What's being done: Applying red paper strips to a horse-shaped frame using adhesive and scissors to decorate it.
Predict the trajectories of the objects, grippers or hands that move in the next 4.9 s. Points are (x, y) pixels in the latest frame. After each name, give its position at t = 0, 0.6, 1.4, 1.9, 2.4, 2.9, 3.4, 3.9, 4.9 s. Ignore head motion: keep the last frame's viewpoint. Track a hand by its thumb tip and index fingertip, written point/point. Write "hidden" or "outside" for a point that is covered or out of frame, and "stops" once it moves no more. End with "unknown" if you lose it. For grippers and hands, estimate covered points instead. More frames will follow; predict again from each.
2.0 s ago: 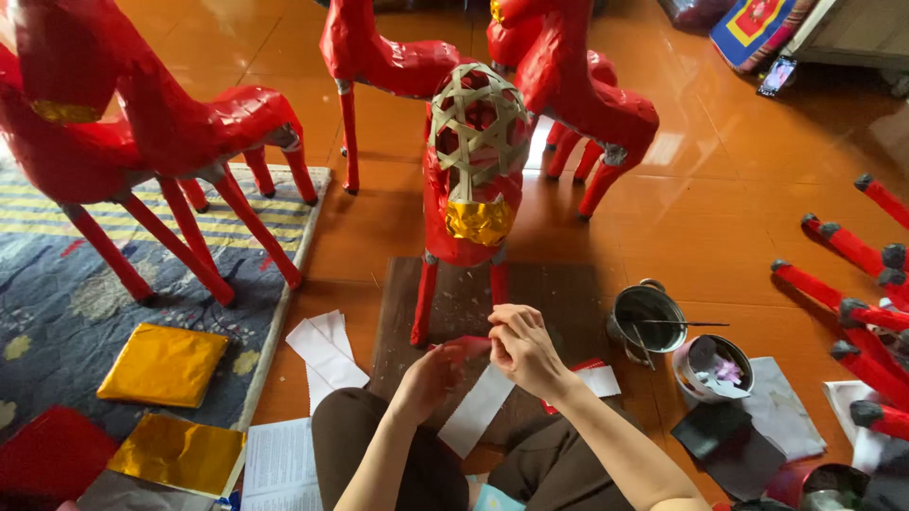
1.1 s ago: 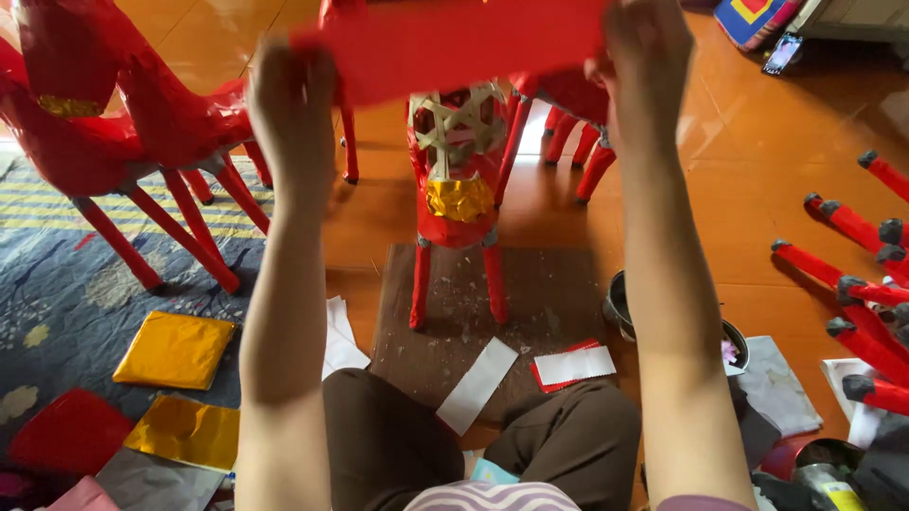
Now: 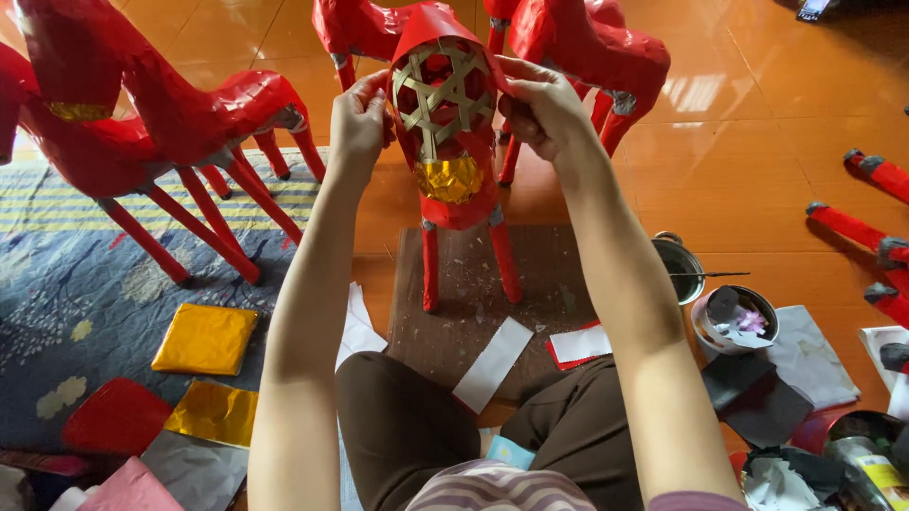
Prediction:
red paper strip with white back: (493, 365) (493, 365) (493, 365) (493, 365) (493, 365) (493, 365) (496, 357) (467, 343) (449, 348)
thin glue brush: (647, 294) (647, 294) (647, 294) (647, 294) (647, 294) (646, 297) (645, 299) (615, 299) (448, 335)
left hand: (380, 91)/(395, 75) (398, 93)/(416, 85) (388, 124)/(392, 94) (393, 132)/(398, 102) (427, 304)/(423, 302) (483, 406)/(470, 391) (470, 391)/(466, 379) (458, 379)/(458, 371) (468, 385)/(470, 382)
right hand: (505, 87)/(488, 58) (495, 81)/(484, 66) (522, 122)/(512, 77) (519, 147)/(504, 105) (494, 368)/(490, 354) (627, 303)/(636, 299) (645, 326)/(652, 323) (619, 325)/(599, 328) (482, 376)/(477, 356)

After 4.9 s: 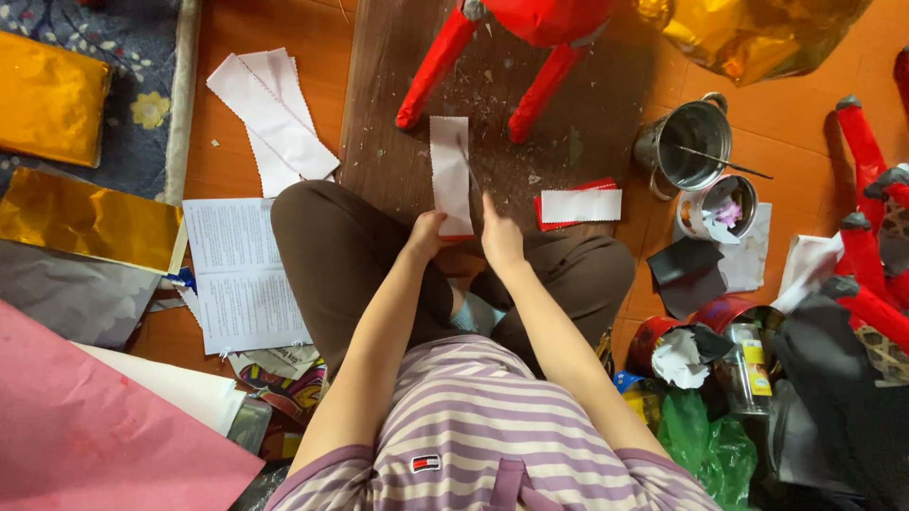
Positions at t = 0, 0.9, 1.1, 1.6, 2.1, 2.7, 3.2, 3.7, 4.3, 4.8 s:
red paper strip with white back: (450, 176) (455, 171) (454, 171) (456, 174) (462, 178) (472, 182) (514, 168) (616, 226) outside hidden
thin glue brush: (473, 173) (478, 251) (508, 254) (486, 201) (487, 161) (524, 172) (690, 171) hidden hidden hidden
left hand: (449, 211)/(448, 205) (447, 202)/(446, 196) (445, 199)/(445, 195) (447, 210)/(449, 206) (447, 212)/(447, 208) (451, 206)/(449, 205) (470, 159)/(477, 153) (493, 170)/(509, 175) (461, 153)/(495, 119) unknown
right hand: (488, 219)/(485, 194) (516, 277)/(503, 267) (527, 279)/(518, 270) (507, 233)/(497, 218) (495, 193)/(485, 175) (522, 205)/(517, 183) (669, 219)/(673, 204) (567, 202)/(565, 204) outside unknown

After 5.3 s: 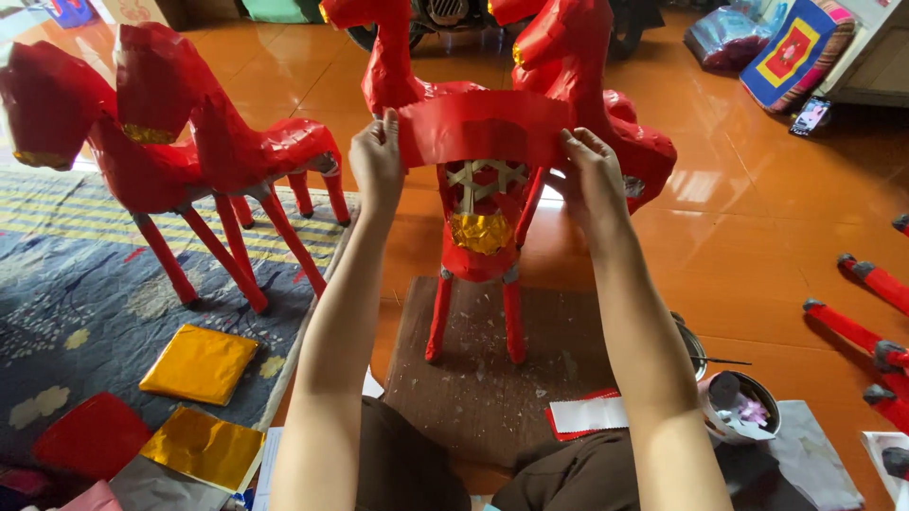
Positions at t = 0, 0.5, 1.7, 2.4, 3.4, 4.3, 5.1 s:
red paper strip with white back and serrated edges: (344, 356) (344, 356) (344, 356) (344, 356) (344, 356) (361, 376) (428, 377)
left hand: (386, 113)/(397, 148) (426, 130)/(430, 164) (444, 147)/(447, 124) (449, 186)/(459, 172) (347, 369)/(337, 360) (336, 379)/(330, 357) (419, 392)/(417, 384)
right hand: (560, 129)/(564, 140) (538, 150)/(539, 124) (498, 195)/(509, 184) (546, 187)/(535, 177) (604, 418)/(584, 408) (615, 424)/(596, 413) (504, 439)/(511, 402)

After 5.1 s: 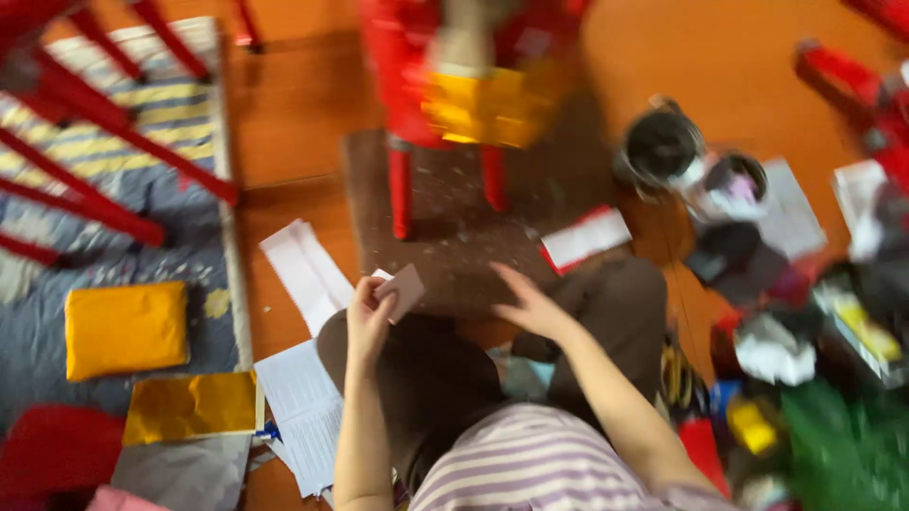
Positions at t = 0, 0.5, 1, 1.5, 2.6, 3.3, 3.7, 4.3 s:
red paper strip with white back and serrated edges: (399, 291) (518, 305) (546, 308) (485, 308) (462, 308) (462, 311) stops
gold-handled scissors: (676, 372) (676, 372) (657, 354) (677, 311) (536, 341) stops
left hand: (390, 293)/(385, 285) (457, 272)/(476, 264) (463, 274)/(455, 255) (456, 265)/(441, 241) (449, 286)/(434, 242) stops
right hand: (497, 307)/(495, 267) (468, 326)/(461, 307) (649, 385)/(670, 360) (653, 327)/(675, 309) (562, 364)/(515, 333) (556, 362)/(516, 333) stops

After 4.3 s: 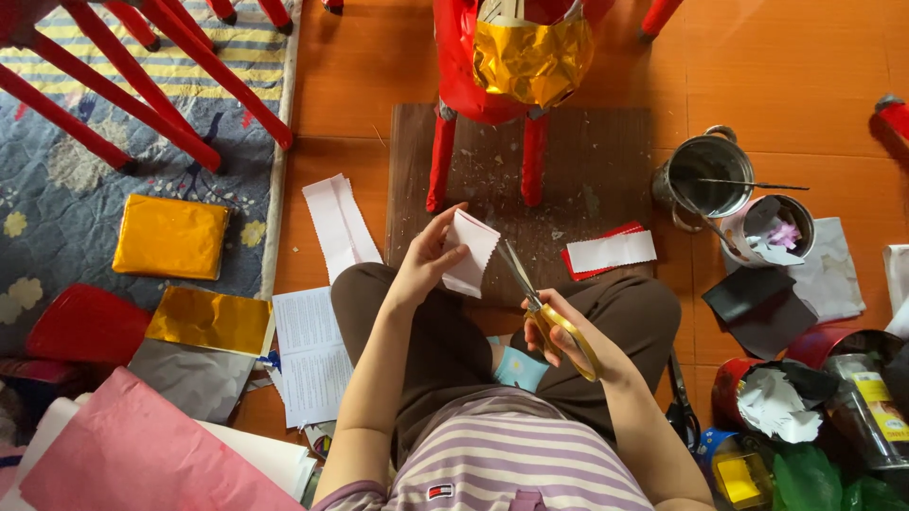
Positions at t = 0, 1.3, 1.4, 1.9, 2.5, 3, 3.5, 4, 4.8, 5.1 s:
red paper strip with white back and serrated edges: (470, 253) (464, 262) (460, 261) (452, 255) (483, 245) (494, 251) (464, 249) (461, 250) (465, 260) (473, 262)
gold-handled scissors: (535, 302) (527, 311) (527, 311) (534, 309) (535, 277) (540, 256) (502, 306) (502, 308) (509, 299) (513, 298)
left hand: (467, 251)/(462, 206) (457, 252)/(459, 209) (453, 252)/(454, 208) (447, 257)/(447, 213) (471, 247)/(474, 238) (489, 265)/(474, 228) (455, 237)/(450, 204) (452, 237)/(447, 202) (464, 256)/(466, 223) (467, 258)/(473, 225)
right hand: (551, 328)/(523, 306) (542, 342)/(509, 308) (540, 341)/(513, 308) (535, 339)/(522, 305) (502, 298)/(518, 264) (504, 266)/(527, 243) (523, 335)/(493, 297) (518, 332)/(492, 301) (552, 287)/(495, 296) (546, 286)/(495, 294)

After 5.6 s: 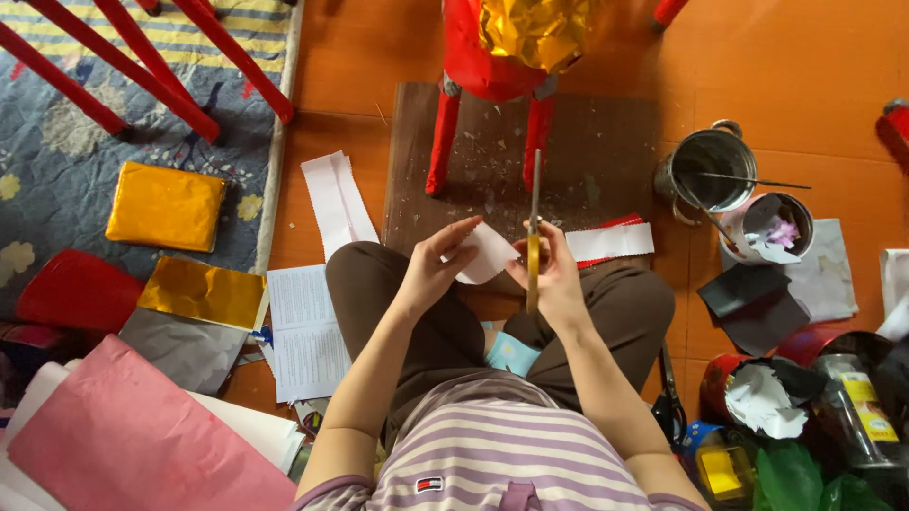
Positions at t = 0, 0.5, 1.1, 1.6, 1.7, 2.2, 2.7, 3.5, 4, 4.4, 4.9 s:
red paper strip with white back and serrated edges: (486, 253) (443, 255) (439, 286) (438, 285) (439, 286) (454, 272) (483, 275) (503, 304) (517, 276) (520, 262) (517, 263)
thin glue brush: (707, 214) (707, 214) (707, 214) (707, 214) (707, 214) (707, 214) (707, 214) (707, 214) (703, 205) (700, 198) (696, 188)
gold-handled scissors: (534, 238) (477, 317) (492, 304) (496, 301) (496, 302) (504, 294) (522, 297) hidden hidden hidden hidden
left hand: (477, 252)/(478, 218) (427, 220)/(464, 242) (450, 245)/(455, 245) (453, 246)/(457, 248) (450, 247)/(454, 249) (469, 272)/(467, 281) (488, 276)/(486, 286) (527, 286)/(536, 303) (483, 297)/(486, 290) (485, 277)/(487, 270) (481, 268)/(490, 259)
right hand: (506, 266)/(525, 224) (471, 339)/(460, 305) (504, 336)/(474, 302) (511, 324)/(479, 302) (511, 323)/(481, 301) (536, 292)/(486, 294) (540, 288)/(503, 295) (621, 326)/(636, 308) (559, 242)/(548, 225) (689, 204)/(698, 206) (707, 219)/(701, 212)

